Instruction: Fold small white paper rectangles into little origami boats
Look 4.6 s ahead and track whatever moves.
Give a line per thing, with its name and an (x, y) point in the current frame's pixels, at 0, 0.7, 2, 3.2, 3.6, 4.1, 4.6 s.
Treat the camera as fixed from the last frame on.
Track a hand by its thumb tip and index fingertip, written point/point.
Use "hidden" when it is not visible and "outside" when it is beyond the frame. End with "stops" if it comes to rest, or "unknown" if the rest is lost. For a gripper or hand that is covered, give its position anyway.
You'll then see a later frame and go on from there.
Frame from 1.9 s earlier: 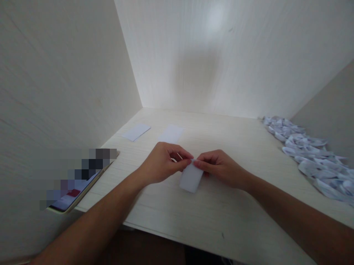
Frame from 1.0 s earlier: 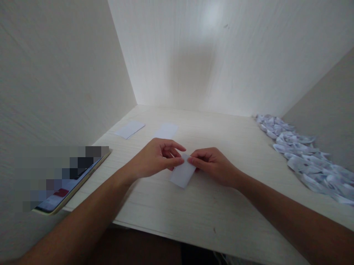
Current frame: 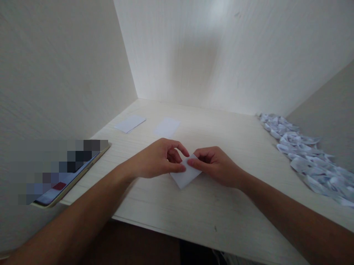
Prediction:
small white paper sheet: (185, 173) (188, 145) (177, 150) (190, 153) (190, 157) (190, 163) (189, 164)
left hand: (187, 169)/(189, 159) (183, 137)/(180, 130) (175, 133)/(176, 129) (188, 147)/(186, 139) (189, 148)/(188, 145) (188, 151)/(188, 143) (189, 153)/(188, 144)
right hand: (187, 160)/(194, 170) (196, 144)/(195, 153) (190, 159)/(186, 153) (193, 149)/(191, 150) (195, 151)/(194, 145) stops

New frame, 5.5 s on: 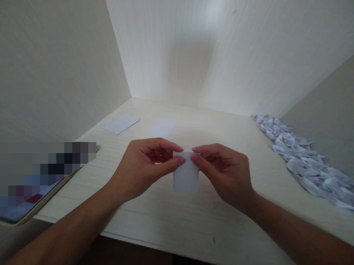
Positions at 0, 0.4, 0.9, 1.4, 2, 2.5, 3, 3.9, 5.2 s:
small white paper sheet: (186, 172) (184, 173) (181, 172) (183, 173) (183, 171) (184, 172) (184, 168) (187, 162) (183, 169)
left hand: (186, 159)/(183, 152) (186, 160)/(183, 154) (185, 162)/(182, 154) (183, 156)/(184, 148) (181, 158)/(180, 146) (180, 160)/(180, 143) (182, 163)/(181, 145) (181, 174)/(181, 146) (185, 152)/(181, 159)
right hand: (192, 158)/(192, 153) (189, 158)/(189, 153) (185, 158)/(185, 160) (185, 157)/(186, 162) (186, 156)/(187, 163) (186, 156)/(187, 164) (188, 154)/(191, 160) (192, 149)/(195, 155) (191, 152)/(193, 159)

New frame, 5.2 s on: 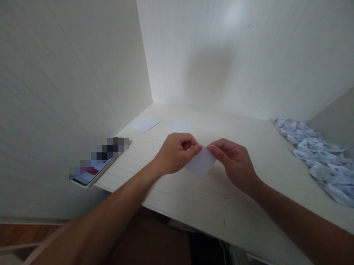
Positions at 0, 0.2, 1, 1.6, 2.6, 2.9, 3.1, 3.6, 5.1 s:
small white paper sheet: (200, 161) (201, 173) (197, 176) (197, 175) (208, 172) (212, 173) (211, 174) (202, 148) (204, 152)
left hand: (202, 147)/(198, 153) (207, 157)/(197, 164) (208, 161)/(194, 163) (202, 163)/(193, 165) (197, 174)/(208, 171) (198, 175)/(210, 171) (198, 175)/(209, 169) (194, 156)/(200, 153) (198, 154)/(199, 146)
right hand: (207, 147)/(208, 153) (203, 152)/(207, 163) (201, 157)/(204, 167) (200, 156)/(203, 166) (203, 151)/(209, 161) (204, 150)/(207, 159) (203, 152)/(206, 160) (209, 152)/(208, 142) (205, 156)/(206, 144)

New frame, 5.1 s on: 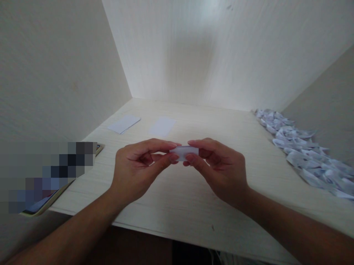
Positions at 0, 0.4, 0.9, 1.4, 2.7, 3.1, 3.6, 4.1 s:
small white paper sheet: (184, 153) (184, 156) (184, 154) (184, 155) (182, 157) (181, 157) (181, 160) (180, 169)
left hand: (178, 156)/(178, 147) (179, 155)/(178, 148) (178, 153)/(179, 146) (179, 154)/(177, 148) (179, 153)/(177, 148) (179, 155)/(176, 149) (178, 158)/(177, 153) (178, 165)/(181, 164)
right hand: (186, 158)/(186, 144) (186, 159)/(190, 147) (186, 157)/(190, 145) (186, 156)/(189, 146) (186, 153)/(187, 149) (186, 153)/(188, 149) (183, 156)/(182, 154) (180, 164)/(180, 170)

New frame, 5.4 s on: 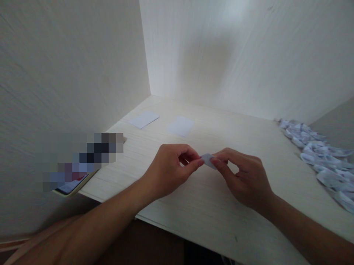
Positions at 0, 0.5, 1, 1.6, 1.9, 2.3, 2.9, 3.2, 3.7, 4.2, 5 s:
small white paper sheet: (208, 160) (207, 166) (207, 167) (206, 168) (205, 173) (204, 180) (208, 180) (210, 184) (210, 172) (191, 152) (190, 152)
left hand: (205, 160)/(201, 162) (207, 160)/(210, 158) (206, 161)/(212, 160) (206, 162)/(211, 164) (206, 168)/(210, 163) (205, 171)/(203, 157) (203, 172)/(204, 159) (206, 175)/(204, 164) (206, 165)/(210, 150) (187, 147)/(193, 130) (188, 149)/(195, 128)
right hand: (211, 159)/(210, 166) (208, 163)/(207, 169) (208, 163)/(205, 166) (208, 164)/(205, 168) (207, 170)/(206, 177) (205, 171)/(208, 180) (207, 168)/(210, 177) (205, 170)/(204, 175) (209, 158)/(209, 167) (190, 141)/(192, 148) (191, 144)/(189, 151)

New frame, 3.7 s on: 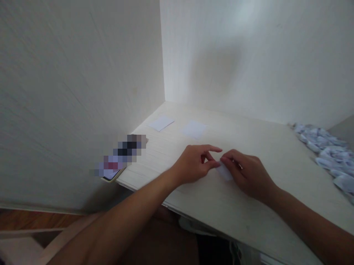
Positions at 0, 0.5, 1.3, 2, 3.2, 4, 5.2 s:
small white paper sheet: (223, 170) (207, 152) (206, 151) (205, 152) (212, 147) stops
left hand: (220, 164)/(223, 151) (204, 148)/(208, 133) (204, 150)/(210, 132) (212, 156)/(212, 133) (210, 155)/(212, 130) (208, 152)/(208, 129) (215, 160)/(214, 144)
right hand: (223, 158)/(223, 166) (206, 142)/(208, 149) (207, 145)/(206, 151) (210, 144)/(209, 153) (219, 136)/(217, 144) (217, 134)/(216, 143) (216, 132)/(217, 143)

